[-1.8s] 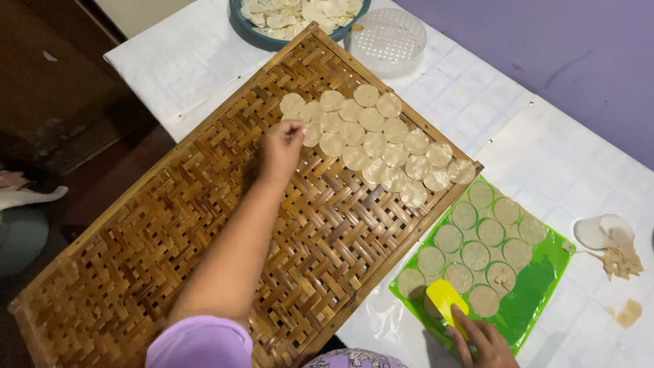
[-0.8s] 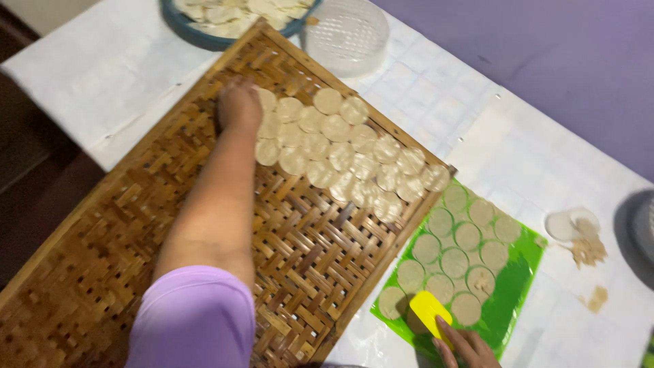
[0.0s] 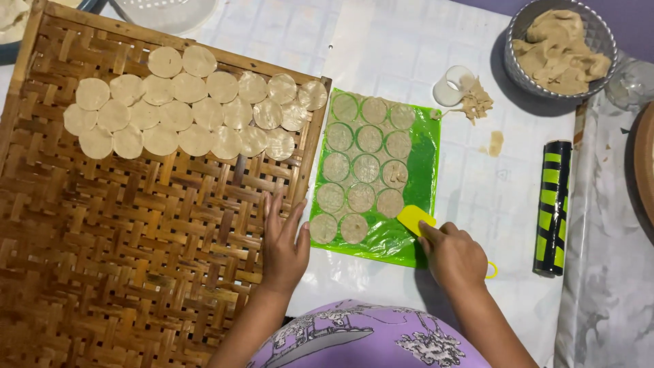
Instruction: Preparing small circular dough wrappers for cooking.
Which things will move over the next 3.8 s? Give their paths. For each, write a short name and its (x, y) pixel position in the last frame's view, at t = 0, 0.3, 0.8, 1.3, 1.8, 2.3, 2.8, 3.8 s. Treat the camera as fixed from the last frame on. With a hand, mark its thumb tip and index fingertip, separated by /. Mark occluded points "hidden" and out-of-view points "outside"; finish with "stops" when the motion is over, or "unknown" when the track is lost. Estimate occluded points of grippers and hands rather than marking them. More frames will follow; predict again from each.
yellow plastic spatula: (422, 225) (421, 224) (392, 232) (357, 238) (370, 227) (372, 223) (396, 218) (411, 175)
round dough wrapper: (389, 202) (389, 202) (361, 220) (310, 216) (62, 155) (63, 149) stops
left hand: (307, 222)/(306, 201) (314, 235)/(316, 212) (329, 215)/(355, 228) (304, 221)/(304, 217) (50, 167)/(51, 159) (38, 154)/(39, 147) (162, 175)/(129, 158) (274, 215)/(266, 196)
right hand: (423, 240)/(425, 229) (421, 240)/(421, 226) (397, 252)/(392, 233) (365, 259)/(363, 242) (383, 248)/(376, 230) (382, 246)/(379, 228) (400, 240)/(402, 222) (405, 189)/(411, 181)

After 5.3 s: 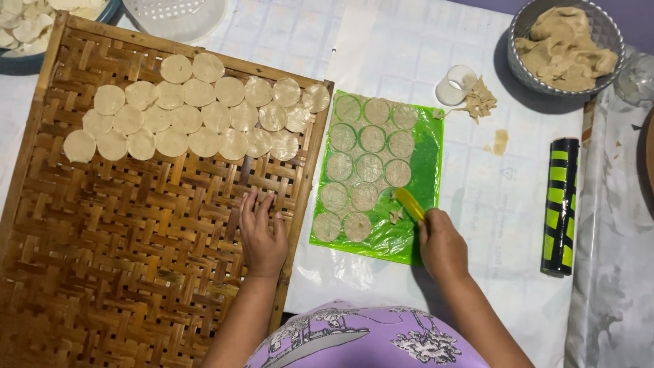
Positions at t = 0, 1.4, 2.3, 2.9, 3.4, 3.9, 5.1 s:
yellow plastic spatula: (414, 209) (409, 207) (431, 199) (406, 190) (351, 214) (368, 206) (428, 189)
round dough wrapper: (398, 173) (398, 173) (398, 173) (378, 176) (320, 203) (56, 157) (51, 123)
left hand: (278, 213)/(273, 195) (279, 213)/(275, 195) (277, 213)/(274, 196) (287, 207)/(284, 189) (312, 207)/(309, 202) (45, 166)/(44, 157) (164, 167)/(151, 151)
right hand: (421, 224)/(427, 224) (427, 239)/(418, 209) (444, 217)/(431, 198) (422, 213)/(408, 191) (379, 235)/(360, 216) (393, 226)/(379, 212) (441, 210)/(437, 196)

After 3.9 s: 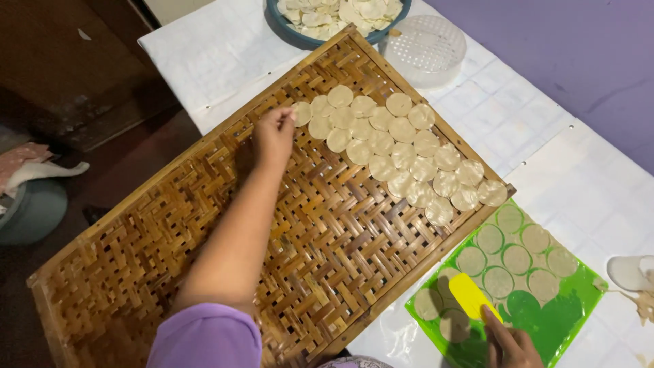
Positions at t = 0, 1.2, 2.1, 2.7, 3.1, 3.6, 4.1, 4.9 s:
yellow plastic spatula: (476, 302) (556, 332) (526, 305) (535, 299) (560, 329) (555, 308) (562, 298) (458, 283)
round dough wrapper: (293, 114) (290, 89) stops
round dough wrapper: (544, 284) (544, 284) (544, 284) (544, 284) (544, 284) (544, 284) (548, 268) (393, 212)
left hand: (290, 117)/(293, 111) (356, 164)/(356, 148) (398, 243)/(409, 235) (397, 243)/(408, 235) (397, 244)/(407, 236) (396, 244)/(407, 235) (407, 243)/(416, 229) (383, 214)/(388, 211)
right hand: (491, 338)/(487, 315) (562, 362)/(563, 345) (535, 334)/(528, 314) (548, 324)/(534, 303) (575, 359)/(558, 336) (555, 331)/(550, 315) (561, 327)/(562, 304) (471, 317)/(467, 294)

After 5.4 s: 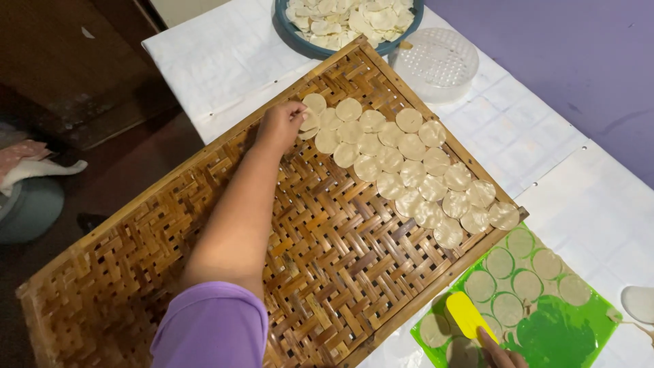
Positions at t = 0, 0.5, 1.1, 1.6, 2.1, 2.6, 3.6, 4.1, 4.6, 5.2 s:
yellow plastic spatula: (472, 321) (474, 324) (480, 326) (477, 325) (477, 326) (567, 346) (606, 304) (528, 306) (472, 302) (473, 310)
round dough wrapper: (308, 119) (292, 94) (290, 111) stops
round dough wrapper: (574, 290) (574, 290) (574, 290) (574, 290) (574, 290) (574, 290) (578, 274) (491, 272) (409, 230) (297, 86)
left hand: (304, 117)/(307, 112) (288, 92)/(288, 87) (281, 109)/(281, 107) (279, 115)/(277, 110) (278, 115)/(265, 94) (328, 147)/(319, 117) (440, 288)/(450, 263) (455, 260)/(471, 279) (405, 232)/(408, 227) (295, 85)/(296, 87)
right hand: (482, 354)/(481, 338) (480, 358)/(482, 339) (491, 362)/(490, 343) (487, 364)/(486, 343) outside/(491, 342) outside/(576, 361) (606, 327)/(609, 315) (542, 342)/(542, 315) (484, 333)/(481, 314) (484, 344)/(485, 325)

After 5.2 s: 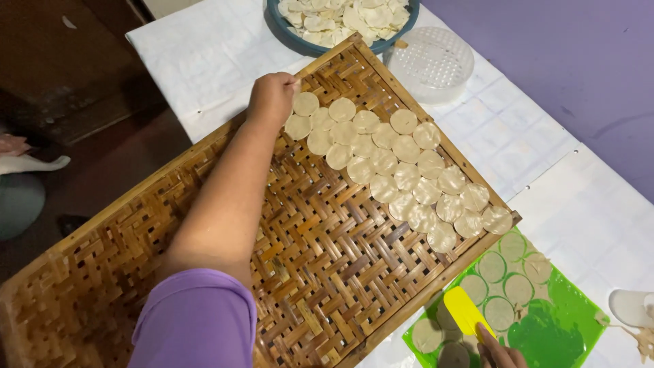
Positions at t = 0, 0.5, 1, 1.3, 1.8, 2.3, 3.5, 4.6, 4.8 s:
yellow plastic spatula: (469, 316) (482, 326) (495, 321) (584, 351) (572, 306) (562, 337) (529, 353) outside outside
round dough wrapper: (296, 86) (333, 92) (341, 92) stops
clump of dough scraps: (524, 357) (524, 357) (524, 357) (524, 357) (524, 357) (524, 357) (522, 338) outside outside
left hand: (296, 86)/(296, 88) (323, 85)/(328, 85) (344, 101)/(341, 72) (417, 200)/(426, 177) (444, 303)/(456, 290) (445, 302)/(453, 289) (444, 301)/(453, 288) (447, 303)/(457, 289) (447, 301)/(458, 289)
right hand: (479, 350)/(481, 331) (492, 355)/(488, 350) (505, 361)/(507, 335) outside (572, 330)/(574, 317) (566, 364)/(559, 345) outside/(529, 364) outside/(653, 353) outside

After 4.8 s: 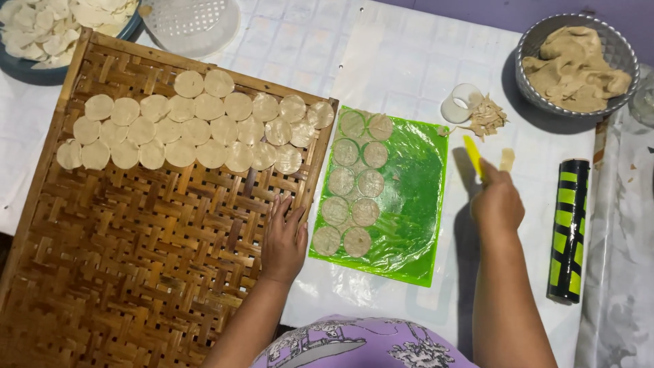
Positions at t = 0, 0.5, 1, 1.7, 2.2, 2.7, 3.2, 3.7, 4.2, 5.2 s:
yellow plastic spatula: (475, 159) (413, 182) (401, 198) (384, 193) (344, 224) (343, 222) (380, 215) (384, 204) (396, 174) (342, 203)
round dough wrapper: (370, 183) (370, 183) (370, 183) (362, 180) (319, 211) (175, 138) (157, 81) stops
round dough wrapper: (375, 154) (375, 154) (375, 154) (375, 154) (375, 154) (375, 154) (375, 154) (375, 154) (375, 154) (324, 191)
left hand: (304, 222)/(305, 207) (303, 223)/(303, 209) (304, 223)/(303, 209) (293, 216)/(293, 201) (311, 212)/(315, 203) (166, 146)/(167, 135) (146, 75)/(154, 77) (150, 79)/(118, 57) (289, 194)/(282, 169) (305, 189)/(317, 186)
right hand: (487, 187)/(481, 164) (419, 204)/(416, 183) (403, 215)/(406, 201) (390, 215)/(389, 196) (361, 245)/(354, 226) (359, 245)/(353, 225) (389, 241)/(389, 218) (392, 228)/(393, 208) (398, 191)/(402, 180) (357, 223)/(349, 204)

